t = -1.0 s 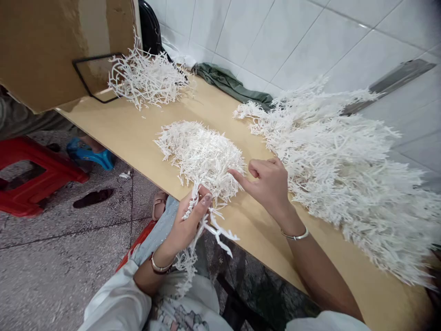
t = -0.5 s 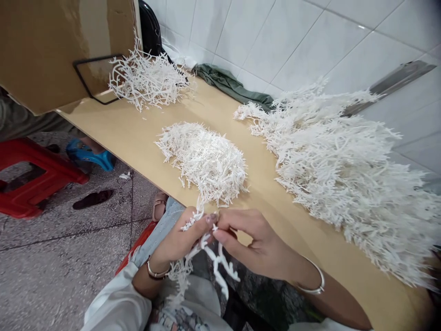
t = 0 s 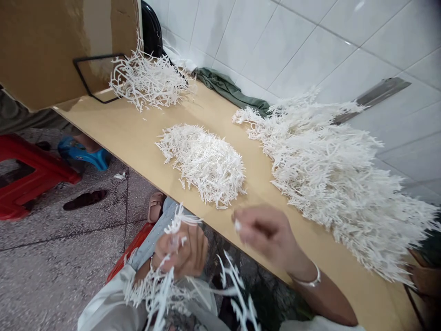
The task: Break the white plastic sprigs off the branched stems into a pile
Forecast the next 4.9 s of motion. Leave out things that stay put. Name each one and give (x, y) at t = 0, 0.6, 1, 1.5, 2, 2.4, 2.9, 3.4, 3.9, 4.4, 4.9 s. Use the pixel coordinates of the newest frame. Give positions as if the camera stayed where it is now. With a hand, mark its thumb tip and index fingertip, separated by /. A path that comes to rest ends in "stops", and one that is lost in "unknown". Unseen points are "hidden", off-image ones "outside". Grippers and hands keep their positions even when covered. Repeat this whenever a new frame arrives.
white branched plastic stem: (172, 271) (184, 234) (183, 228) (202, 232) (186, 233) (174, 266) (194, 282) (198, 249) (180, 222) (184, 221) (189, 218)
left hand: (177, 239)/(172, 269) (181, 195)/(187, 225) (174, 188)/(182, 216) (199, 205)/(211, 220) (207, 246)/(215, 205) (191, 322)/(197, 207) (149, 226)/(162, 250) (222, 290)/(199, 227) (181, 213)/(183, 183) (191, 222)/(182, 183) (198, 210)/(188, 222)
right hand: (239, 228)/(256, 246) (238, 170)/(242, 174) (249, 198)/(240, 179) (209, 255)/(208, 240) (169, 285)/(167, 266) (173, 282)/(165, 287) (194, 287)/(179, 283) (184, 267)/(182, 280) (186, 263)/(191, 272) (202, 217)/(219, 226) (212, 200)/(221, 219)

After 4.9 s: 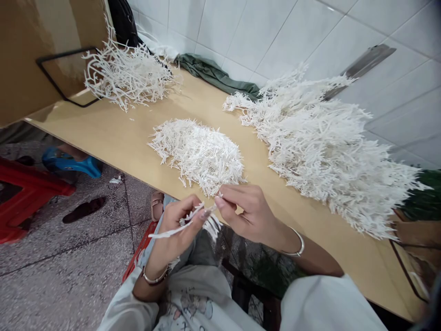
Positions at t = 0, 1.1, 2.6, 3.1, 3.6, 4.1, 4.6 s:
white branched plastic stem: (196, 219) (213, 232) hidden (200, 212) (206, 216) (218, 262) (209, 246)
small white plastic sprig: hidden hidden hidden hidden (220, 214) (268, 174) (231, 170)
left hand: (204, 209)/(195, 221) (200, 216)/(195, 257) unknown
right hand: (217, 197)/(228, 214) (233, 160)/(237, 172) (268, 127)/(271, 144) (225, 157)/(243, 165) (219, 212)/(227, 214) (268, 171)/(278, 189) (228, 171)/(246, 178)

